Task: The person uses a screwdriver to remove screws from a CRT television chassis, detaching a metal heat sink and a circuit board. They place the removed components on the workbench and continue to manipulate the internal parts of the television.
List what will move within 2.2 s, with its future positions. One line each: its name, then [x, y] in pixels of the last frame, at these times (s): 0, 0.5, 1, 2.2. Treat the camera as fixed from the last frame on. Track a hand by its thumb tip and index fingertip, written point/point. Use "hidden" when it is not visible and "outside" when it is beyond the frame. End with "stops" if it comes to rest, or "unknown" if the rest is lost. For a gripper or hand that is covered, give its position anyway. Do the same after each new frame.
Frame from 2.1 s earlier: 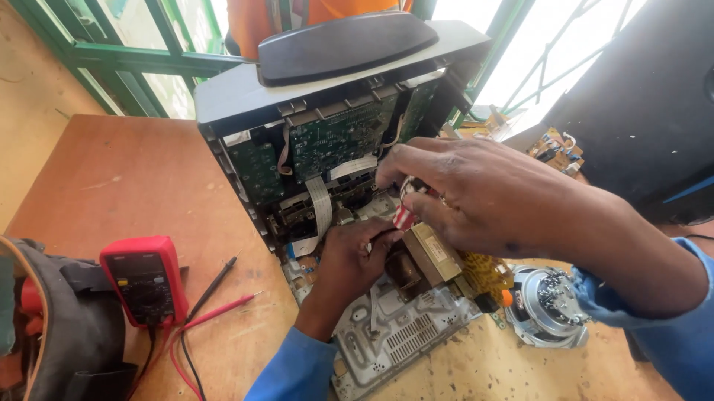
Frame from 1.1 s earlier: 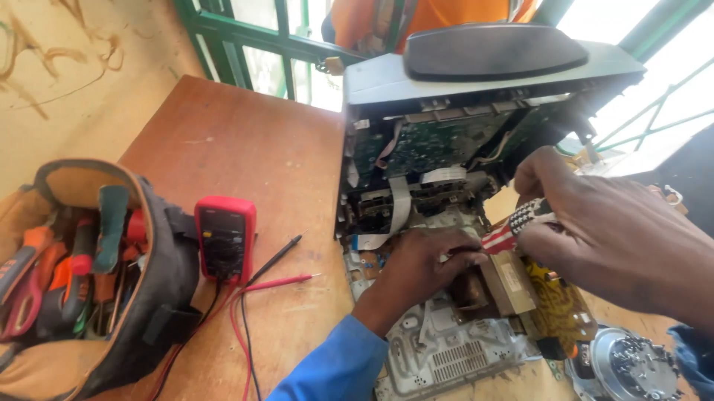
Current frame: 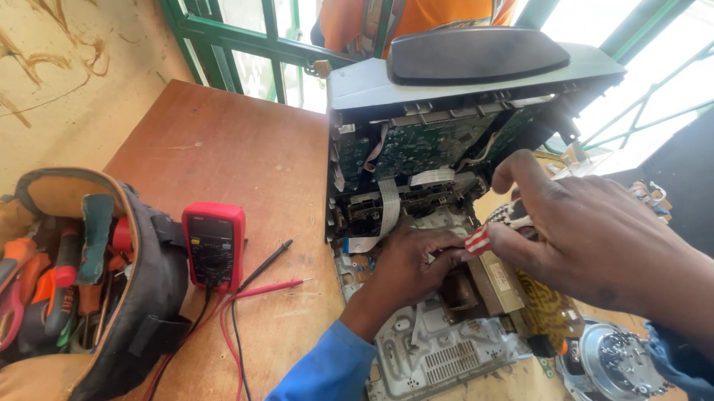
screwdriver with red and white striped handle: [480, 239] [489, 238] [660, 296] [699, 384]
left hand: [462, 253]/[471, 243] [472, 252]/[474, 252] [616, 289]/[610, 286] [635, 352]/[651, 353]
right hand: [482, 225]/[506, 196] [490, 220]/[512, 203] [706, 340]/[693, 292] [678, 391]/[686, 376]

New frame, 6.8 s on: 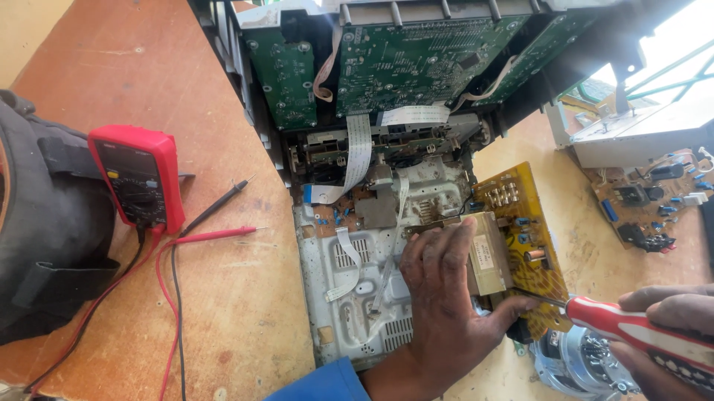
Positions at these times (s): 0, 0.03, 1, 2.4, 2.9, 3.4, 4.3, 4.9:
screwdriver with red and white striped handle: [597, 317] [597, 317] hidden [620, 309] [671, 319] [684, 303] [647, 299] [623, 321]
left hand: [539, 303]/[469, 226] [539, 303]/[469, 225] [537, 304]/[471, 226] [640, 337]/[654, 212] [639, 331]/[673, 216] [635, 326]/[660, 219] [628, 332]/[643, 280] [639, 349]/[661, 258]

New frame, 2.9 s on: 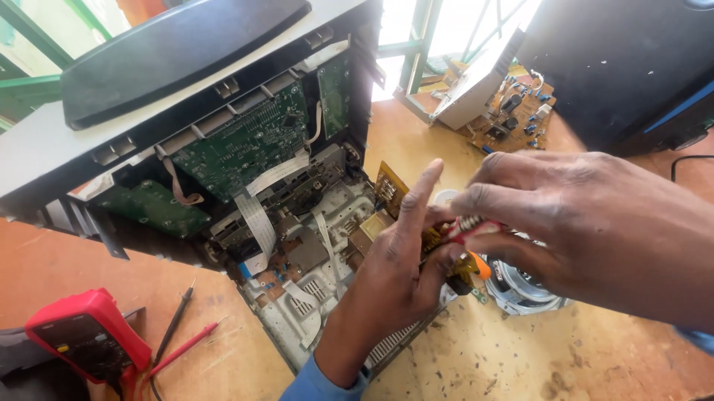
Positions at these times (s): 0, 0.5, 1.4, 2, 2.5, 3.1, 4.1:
screwdriver with red and white striped handle: [471, 228] [465, 215] [460, 222] [448, 246] [448, 242] [450, 242] [475, 225]
left hand: [463, 247]/[433, 162] [467, 244]/[433, 166] [464, 250]/[452, 209] [467, 259]/[452, 190] [480, 259]/[443, 195] [464, 253]/[447, 182] [470, 255]/[458, 178]
right hand: [471, 251]/[460, 216] [435, 246]/[492, 219] [440, 244]/[460, 223] [441, 244]/[455, 223] [450, 233]/[475, 227] [440, 226]/[468, 209] [446, 229]/[482, 215]

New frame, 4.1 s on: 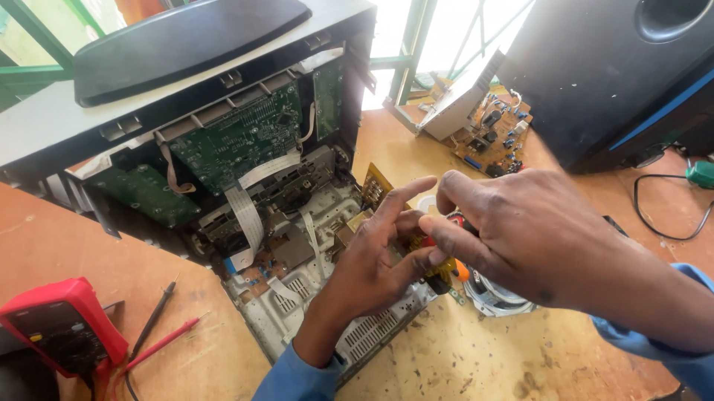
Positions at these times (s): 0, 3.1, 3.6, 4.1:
screwdriver with red and white striped handle: [452, 226] hidden hidden [654, 271]
left hand: [446, 251]/[438, 182] [526, 282]/[524, 277] [523, 278]/[522, 272] [532, 275]/[532, 271]

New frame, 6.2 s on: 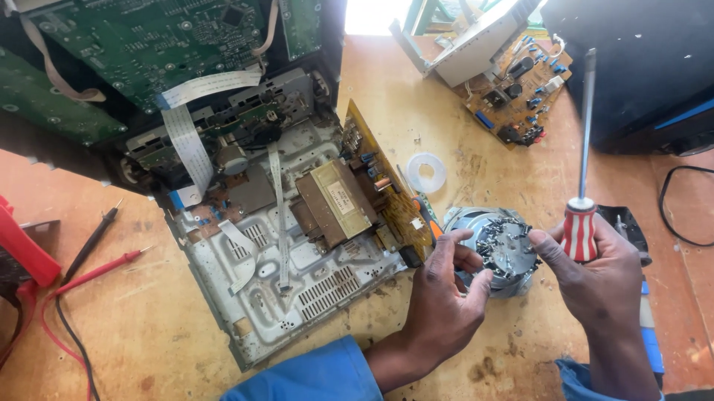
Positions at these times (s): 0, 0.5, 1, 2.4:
screwdriver with red and white striped handle: [580, 212] [556, 229] [548, 226] [588, 236]
left hand: [487, 271]/[476, 235] [499, 276]/[488, 239] [488, 277]/[475, 244] [517, 278]/[538, 256]
right hand: [534, 234]/[552, 248] [514, 252]/[539, 261] [505, 254]/[530, 256] [552, 265]/[569, 268]

